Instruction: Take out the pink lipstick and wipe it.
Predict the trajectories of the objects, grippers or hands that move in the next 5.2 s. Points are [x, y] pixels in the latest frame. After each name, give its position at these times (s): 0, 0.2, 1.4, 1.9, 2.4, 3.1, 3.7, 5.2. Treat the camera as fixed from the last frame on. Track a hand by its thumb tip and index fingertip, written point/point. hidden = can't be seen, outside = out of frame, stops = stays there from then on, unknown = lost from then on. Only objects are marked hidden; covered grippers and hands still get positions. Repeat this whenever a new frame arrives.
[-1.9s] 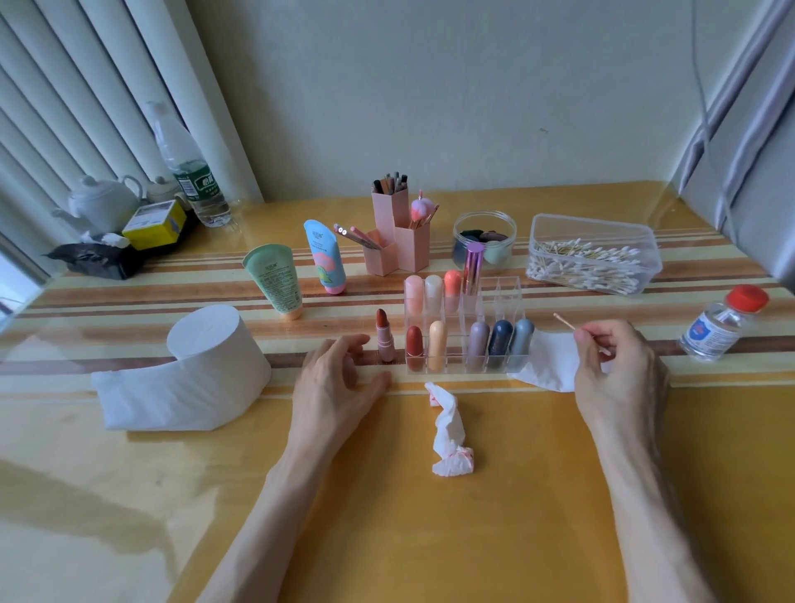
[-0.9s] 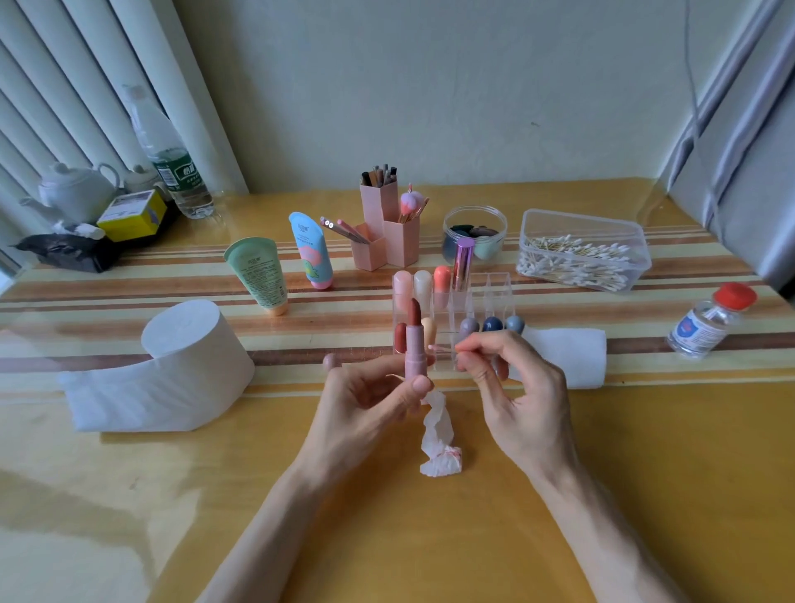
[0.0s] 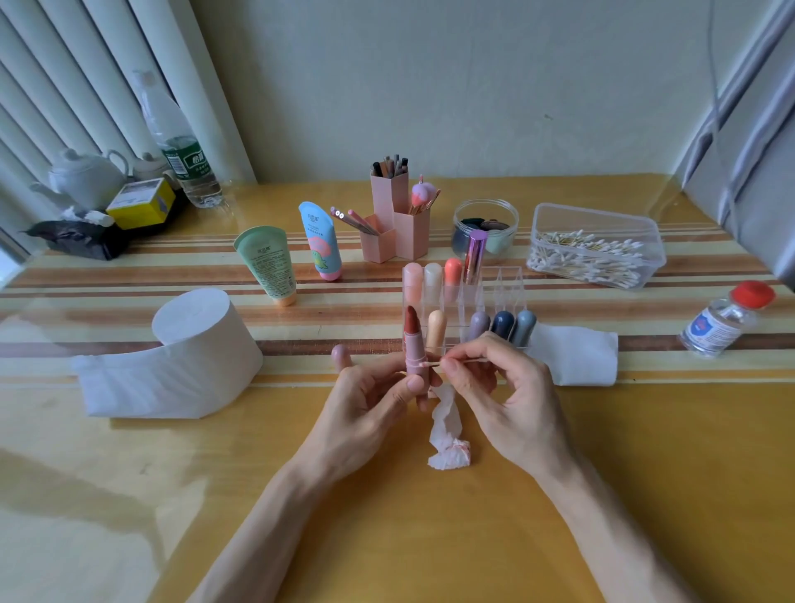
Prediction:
cotton swab: [447, 362] [441, 367] [430, 371] [432, 362] stops
left hand: [419, 376]/[434, 378] [426, 380]/[442, 359] [414, 374]/[426, 362] [413, 370]/[418, 343] [424, 386]/[418, 355] [425, 382]/[409, 357] [422, 379]/[425, 361] [417, 377]/[406, 355]
right hand: [447, 365]/[445, 367] [444, 372]/[439, 375] [446, 370]/[433, 360] [444, 364]/[430, 354] [444, 365]/[434, 353] [439, 368]/[426, 364] stops

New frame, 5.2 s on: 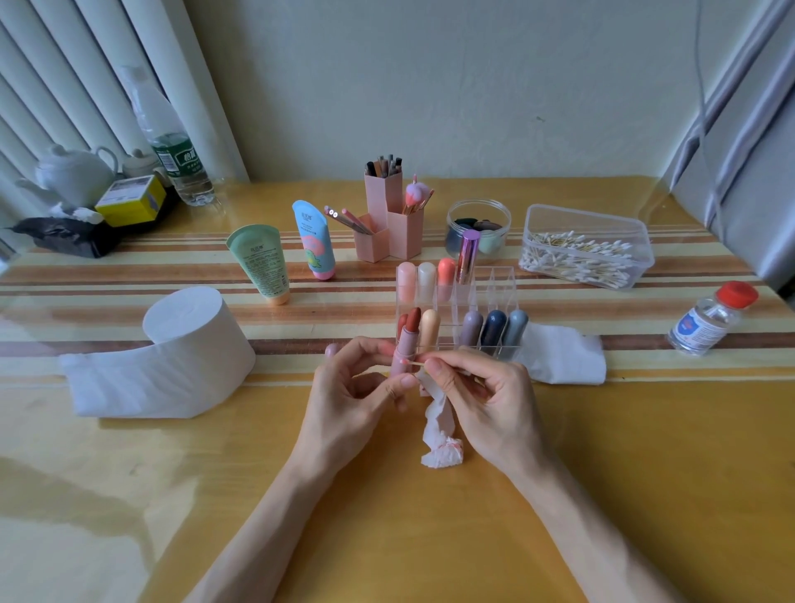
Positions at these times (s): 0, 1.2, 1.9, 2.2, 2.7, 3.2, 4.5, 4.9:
left hand: [411, 376]/[400, 354] [413, 373]/[415, 355] [416, 379]/[409, 360] [410, 375]/[405, 350] [417, 372]/[421, 354] [416, 377]/[418, 358] [416, 380]/[424, 375] [408, 367]/[417, 365]
right hand: [434, 367]/[421, 359] [435, 367]/[424, 356] [433, 366]/[421, 358] [436, 365]/[425, 353] [438, 365]/[424, 354] [436, 364]/[424, 352] [443, 359]/[435, 349] [443, 358]/[435, 348]

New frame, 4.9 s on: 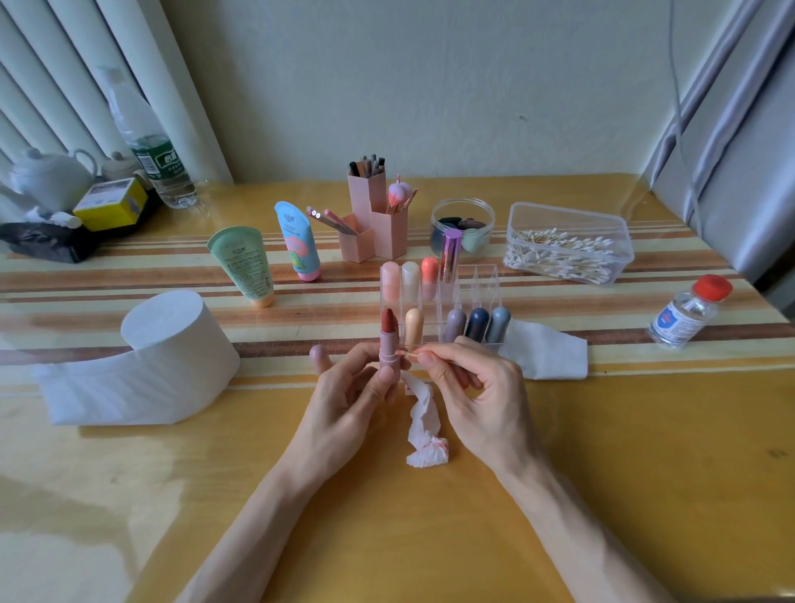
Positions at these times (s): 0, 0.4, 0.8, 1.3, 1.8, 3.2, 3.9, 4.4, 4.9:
pink lipstick: [389, 347] [387, 349] [375, 339] [357, 323] stops
pink lipstick cap: [318, 356] [318, 356] [318, 356] [318, 356] [318, 356] [372, 360] [373, 361] [371, 361] [375, 366]
cotton swab: [411, 356] [412, 359] [421, 344] [430, 336] [428, 337] [404, 364] [404, 365] [426, 369] [428, 366]
left hand: [392, 367]/[401, 364] [398, 380]/[391, 362] [387, 365]/[381, 348] [371, 336]/[358, 324] [376, 346]/[358, 324] [378, 374]/[373, 350] stops
right hand: [426, 357]/[418, 347] [425, 360]/[418, 349] [439, 347]/[431, 342] [448, 342]/[441, 338] [447, 342]/[438, 338] [416, 363]/[419, 364] [419, 363]/[419, 362] [417, 369]/[417, 372] [420, 363]/[418, 363]

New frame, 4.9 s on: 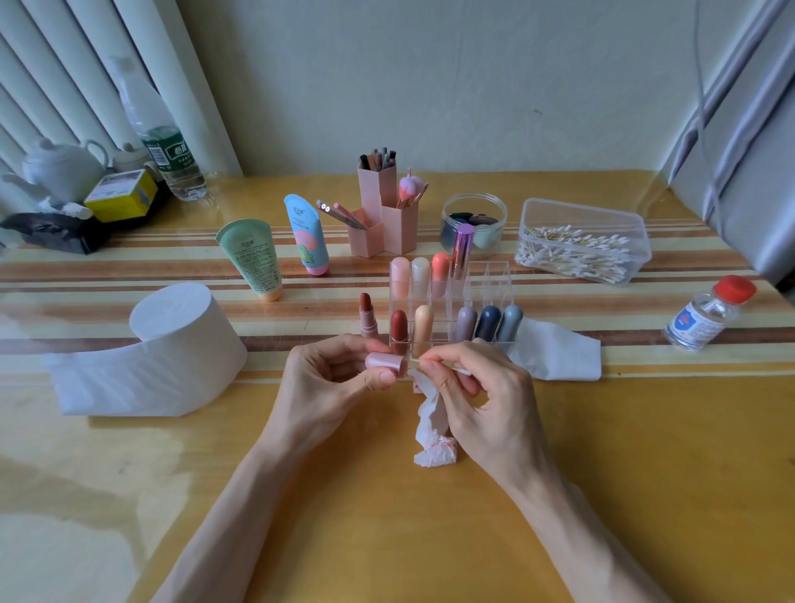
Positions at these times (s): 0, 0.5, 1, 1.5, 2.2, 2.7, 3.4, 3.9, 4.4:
pink lipstick: [368, 318] [368, 318] [368, 318] [368, 318] [368, 318] [366, 319] [395, 336] [403, 337] [408, 336]
pink lipstick cap: [384, 363] [385, 359] [393, 361] [380, 353] [321, 337] [329, 325] [333, 341] [342, 348] [344, 335]
cotton swab: [437, 364] [476, 333] [558, 319] [559, 336] [556, 342] stops
left hand: [389, 374]/[386, 349] [402, 378]/[387, 354] [410, 372]/[404, 365] [393, 363]/[395, 360] [367, 325]/[350, 298] [375, 314]/[368, 295] [398, 333]/[380, 354] [382, 323]/[398, 308] [395, 328]/[398, 309]
right hand: [429, 361]/[427, 361] [468, 337]/[466, 339] [567, 330]/[565, 331] [554, 333]/[553, 332] [542, 309]/[537, 295] [467, 334]/[456, 321] [415, 355]/[411, 340] [412, 354]/[414, 350] [413, 355]/[430, 346]

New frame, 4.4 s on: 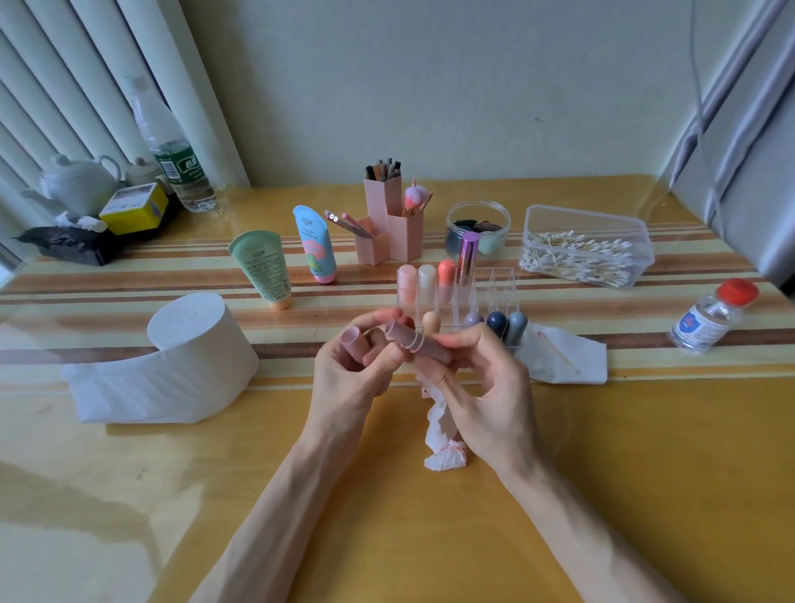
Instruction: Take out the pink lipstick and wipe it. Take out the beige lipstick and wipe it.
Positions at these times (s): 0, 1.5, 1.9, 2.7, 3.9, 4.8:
pink lipstick: [417, 342] [451, 343] [459, 325] [450, 344] stops
pink lipstick cap: [355, 342] [423, 327] [447, 306] [450, 323] stops
beige lipstick: [430, 349] [430, 349] [430, 349] [430, 349] [422, 349] [410, 346]
left hand: [405, 334]/[406, 315] [431, 340]/[418, 316] [451, 321]/[451, 294] [433, 320]/[424, 301] [356, 351]/[338, 314] [396, 349]/[407, 330]
right hand: [423, 361]/[438, 351] [439, 357]/[449, 334] [504, 347]/[492, 338] [495, 344]/[487, 332] [427, 370]/[436, 356] [443, 354]/[425, 368]

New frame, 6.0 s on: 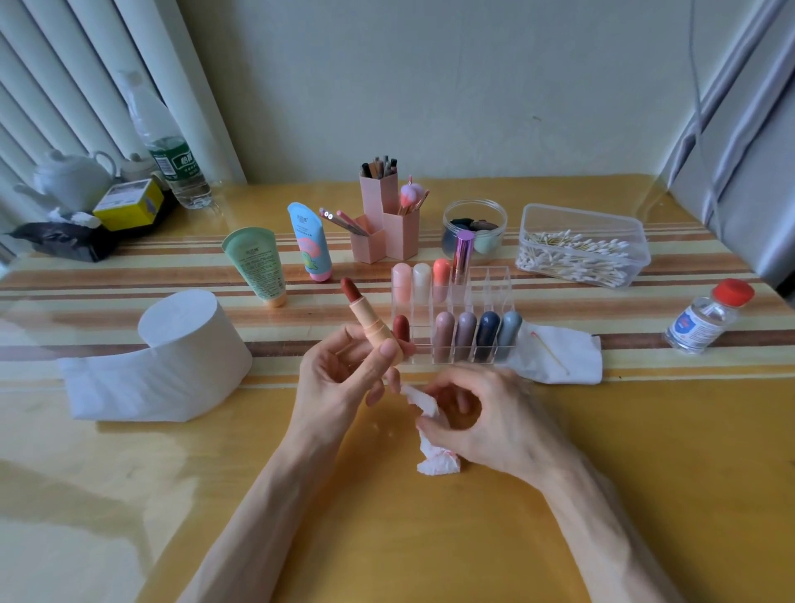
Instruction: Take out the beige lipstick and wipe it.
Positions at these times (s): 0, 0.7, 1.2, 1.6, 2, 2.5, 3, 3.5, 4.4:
beige lipstick: [370, 320] [425, 343] [429, 347] [433, 349] [440, 359] [433, 356] [442, 346] stops
crumpled stained tissue: [434, 431] [471, 365] [475, 364] [467, 360] [471, 365] [472, 375] [475, 367] stops
left hand: [388, 346]/[390, 352] [425, 371]/[431, 376] [423, 380]/[434, 381] [423, 373]/[440, 377] [427, 375]/[443, 395] [432, 394]/[431, 381] [439, 382]/[438, 386] [437, 380]/[433, 379] [432, 374]/[432, 370]
right hand: [417, 423]/[424, 403] [460, 349]/[455, 336] [442, 364]/[435, 352] [450, 367]/[426, 351] [447, 365]/[430, 366] [431, 365]/[419, 371] [444, 354]/[430, 368] [444, 348]/[430, 351] [443, 347]/[431, 365]

